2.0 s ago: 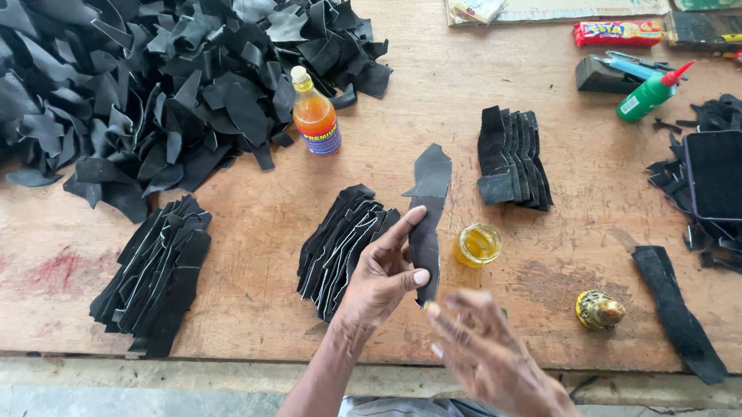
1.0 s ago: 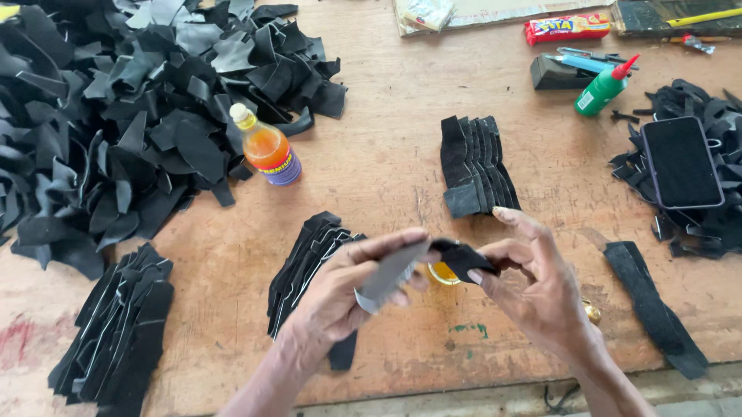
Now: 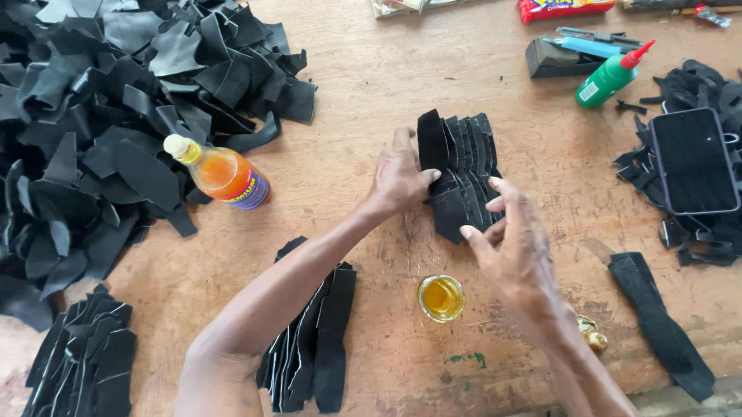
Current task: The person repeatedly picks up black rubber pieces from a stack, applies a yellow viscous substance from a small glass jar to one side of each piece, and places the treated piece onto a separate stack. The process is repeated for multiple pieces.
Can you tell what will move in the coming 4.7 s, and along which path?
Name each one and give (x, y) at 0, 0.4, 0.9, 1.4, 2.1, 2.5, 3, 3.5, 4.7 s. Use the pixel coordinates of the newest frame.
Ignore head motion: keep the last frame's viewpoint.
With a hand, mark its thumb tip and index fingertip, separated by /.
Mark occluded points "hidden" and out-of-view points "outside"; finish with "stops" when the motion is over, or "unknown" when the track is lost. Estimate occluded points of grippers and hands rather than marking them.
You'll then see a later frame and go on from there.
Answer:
black rubber strip with a square end: (334, 336) (334, 336) (334, 336) (334, 336) (351, 321) (384, 337) (392, 368) (394, 350) (395, 331)
left hand: (438, 170)/(413, 125) (382, 236)/(388, 225) (341, 306)/(347, 257) (343, 310)/(336, 260) (342, 337)/(336, 298) (368, 361)/(365, 299) (383, 399)/(393, 331) (383, 374)/(391, 313) (382, 361)/(392, 300)
right hand: (465, 233)/(495, 176) (471, 327)/(471, 270) (442, 341)/(423, 281) (465, 346)/(443, 298) (473, 356)/(469, 282) (500, 361)/(542, 303) (437, 411)/(439, 311) (416, 409)/(421, 322) (431, 346)/(419, 302)

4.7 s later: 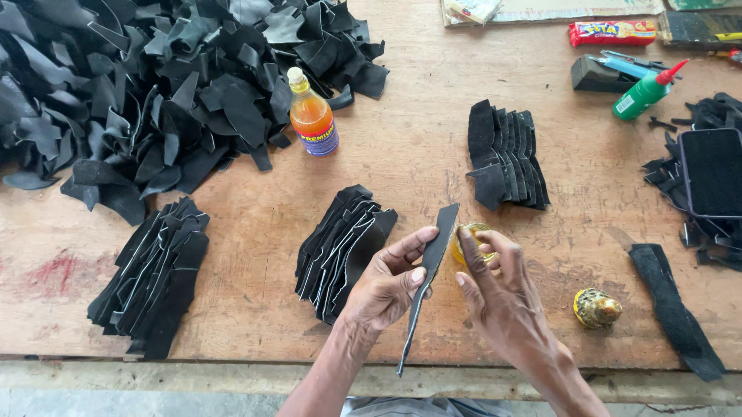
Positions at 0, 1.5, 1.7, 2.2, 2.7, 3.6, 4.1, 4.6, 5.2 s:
black rubber strip with a square end: (428, 276) (422, 258) (421, 253) (416, 238) (420, 237) (423, 227) (427, 237) (424, 235) (437, 257)
left hand: (423, 274)/(435, 233) (414, 281)/(424, 214) (412, 282)/(425, 209) (410, 258)/(407, 230) (415, 275)/(419, 224) (416, 270)/(421, 213) (415, 280)/(428, 224) (411, 281)/(422, 227) (413, 299)/(439, 245)
right hand: (459, 288)/(458, 241) (434, 343)/(424, 296) (433, 339)/(431, 283) (465, 300)/(468, 257) (487, 277)/(498, 252) (431, 320)/(420, 278) (443, 308)/(436, 264) (424, 345)/(404, 316) (462, 319)/(480, 276)

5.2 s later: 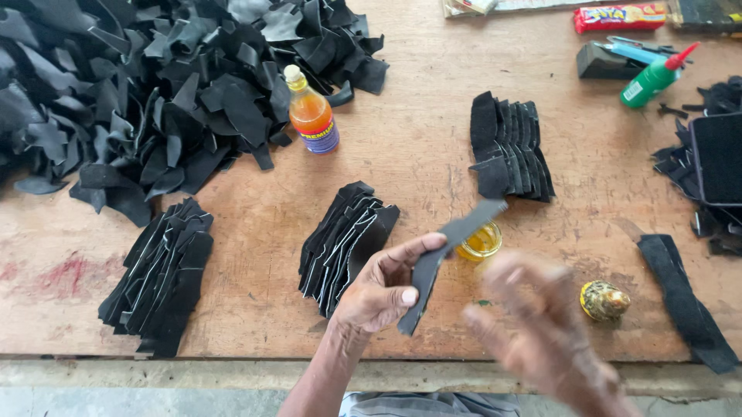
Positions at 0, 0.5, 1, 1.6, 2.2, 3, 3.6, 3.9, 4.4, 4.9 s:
black rubber strip with a square end: (438, 253) (464, 141) (483, 144) (483, 151) (479, 146) stops
curved black rubber strip: (370, 241) (370, 241) (370, 241) (370, 241) (370, 241) (365, 253) (379, 287) (396, 295) (399, 290) (404, 282)
small glass jar of yellow glue: (479, 241) (479, 241) (479, 241) (479, 241) (473, 239) (461, 242) stops
left hand: (414, 296)/(440, 241) (459, 148)/(462, 158) (478, 140)/(473, 124) (479, 150)/(449, 120) (377, 237)/(377, 199) (359, 244)/(366, 239) (389, 272)/(396, 234) (399, 283)/(411, 244) (405, 285)/(417, 233) (414, 269)/(421, 218)
right hand: (465, 314)/(481, 271) (503, 202)/(544, 138) (490, 204)/(517, 160) (511, 195)/(530, 147) (462, 264)/(485, 188) (470, 283)/(464, 247) (519, 284)/(550, 231) (439, 322)/(448, 239) (439, 324)/(434, 249) (443, 316)/(435, 262)

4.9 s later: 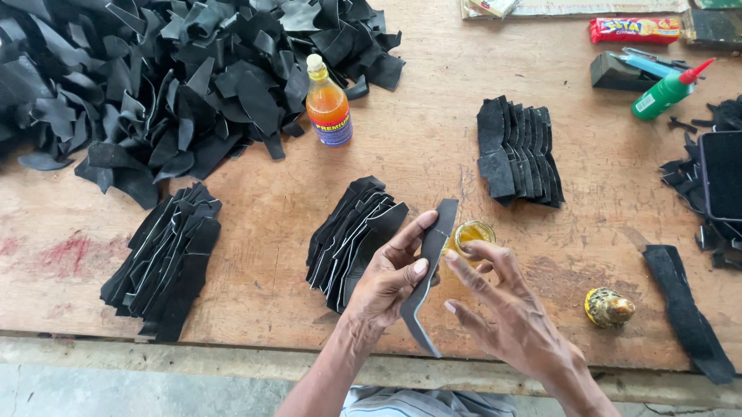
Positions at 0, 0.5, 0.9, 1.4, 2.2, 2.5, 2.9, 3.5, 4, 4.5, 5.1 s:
curved black rubber strip: (422, 276) (421, 275) (413, 266) (415, 265) (423, 277) (427, 279) (433, 284) (409, 257) (414, 229) (424, 235) (438, 239)
left hand: (426, 265)/(433, 216) (431, 264)/(435, 211) (418, 262)/(423, 215) (422, 264)/(426, 215) (418, 276)/(432, 225) (417, 284)/(435, 231) (423, 281)/(442, 228) (408, 249)/(406, 236) (403, 269)/(404, 242) (414, 272)/(417, 239) (422, 285)/(430, 236)
right hand: (450, 314)/(446, 260) (474, 291)/(459, 255) (490, 279)/(485, 245) (455, 287)/(456, 238) (451, 278)/(437, 249) (458, 272)/(458, 220) (458, 281)/(460, 226) (488, 285)/(487, 242) (471, 283)/(465, 242) (525, 292)/(552, 246) (450, 334)/(453, 269)

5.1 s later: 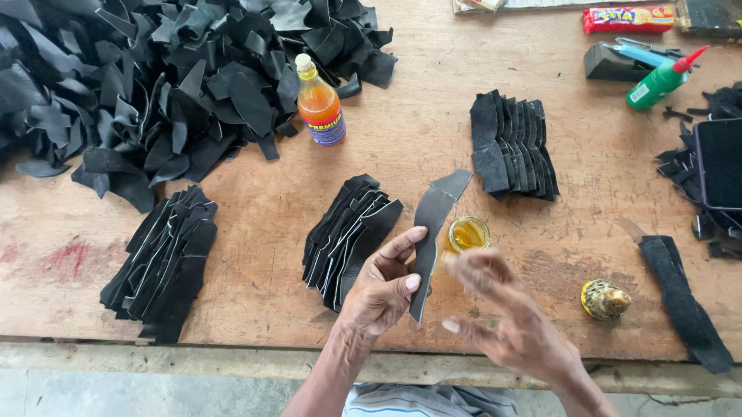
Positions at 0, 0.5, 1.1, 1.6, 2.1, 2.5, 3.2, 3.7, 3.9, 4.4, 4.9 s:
curved black rubber strip: (427, 235) (427, 221) (430, 221) (435, 225) (433, 226) (429, 235) (485, 156) (482, 152) (482, 146) stops
left hand: (416, 281)/(423, 232) (420, 264)/(423, 211) (421, 266)/(425, 214) (416, 280)/(430, 226) (414, 278)/(428, 222) (406, 285)/(424, 231) (473, 120)/(466, 122) (470, 124)/(456, 115) (475, 124)/(462, 111) (462, 131)/(462, 109) (359, 239)/(374, 200)
right hand: (445, 330)/(446, 265) (440, 322)/(428, 282) (450, 289)/(433, 252) (441, 296)/(437, 247) (433, 304)/(430, 248) (463, 295)/(480, 244) (487, 191)/(531, 141) (485, 202)/(516, 165) (488, 201)/(518, 166) (508, 238)/(521, 182) (473, 278)/(462, 231)

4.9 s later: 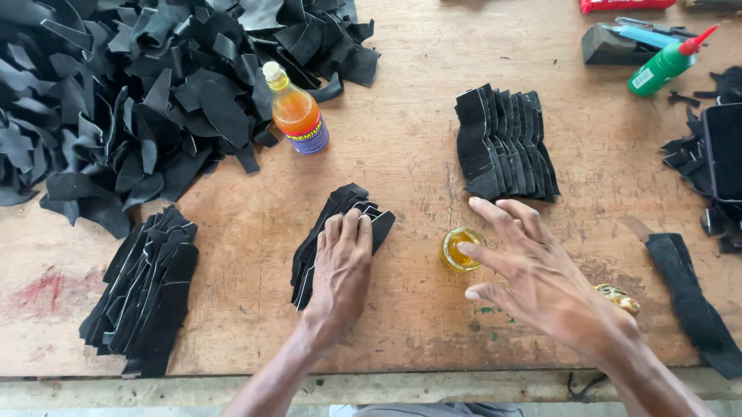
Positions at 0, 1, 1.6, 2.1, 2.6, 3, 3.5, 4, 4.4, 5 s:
tapered black rubber strip: (369, 246) (396, 304) (417, 308) (420, 307) (422, 297) (420, 294) (420, 293) (426, 298) (422, 292) (420, 289)
left hand: (349, 255)/(363, 213) (399, 294)/(399, 255) (410, 312)/(420, 268) (415, 317)/(424, 263) (418, 308)/(425, 250) (417, 302)/(423, 249) (415, 298)/(424, 252) (418, 308)/(428, 259) (416, 303)/(424, 254) (416, 297)/(423, 250)
right hand: (471, 295)/(458, 244) (486, 294)/(479, 255) (453, 345)/(470, 248) (458, 341)/(454, 258) (463, 331)/(435, 302) (469, 304)/(447, 275) (460, 297)/(458, 254) (457, 289)/(456, 243) (449, 319)/(433, 283) (449, 334)/(425, 307)

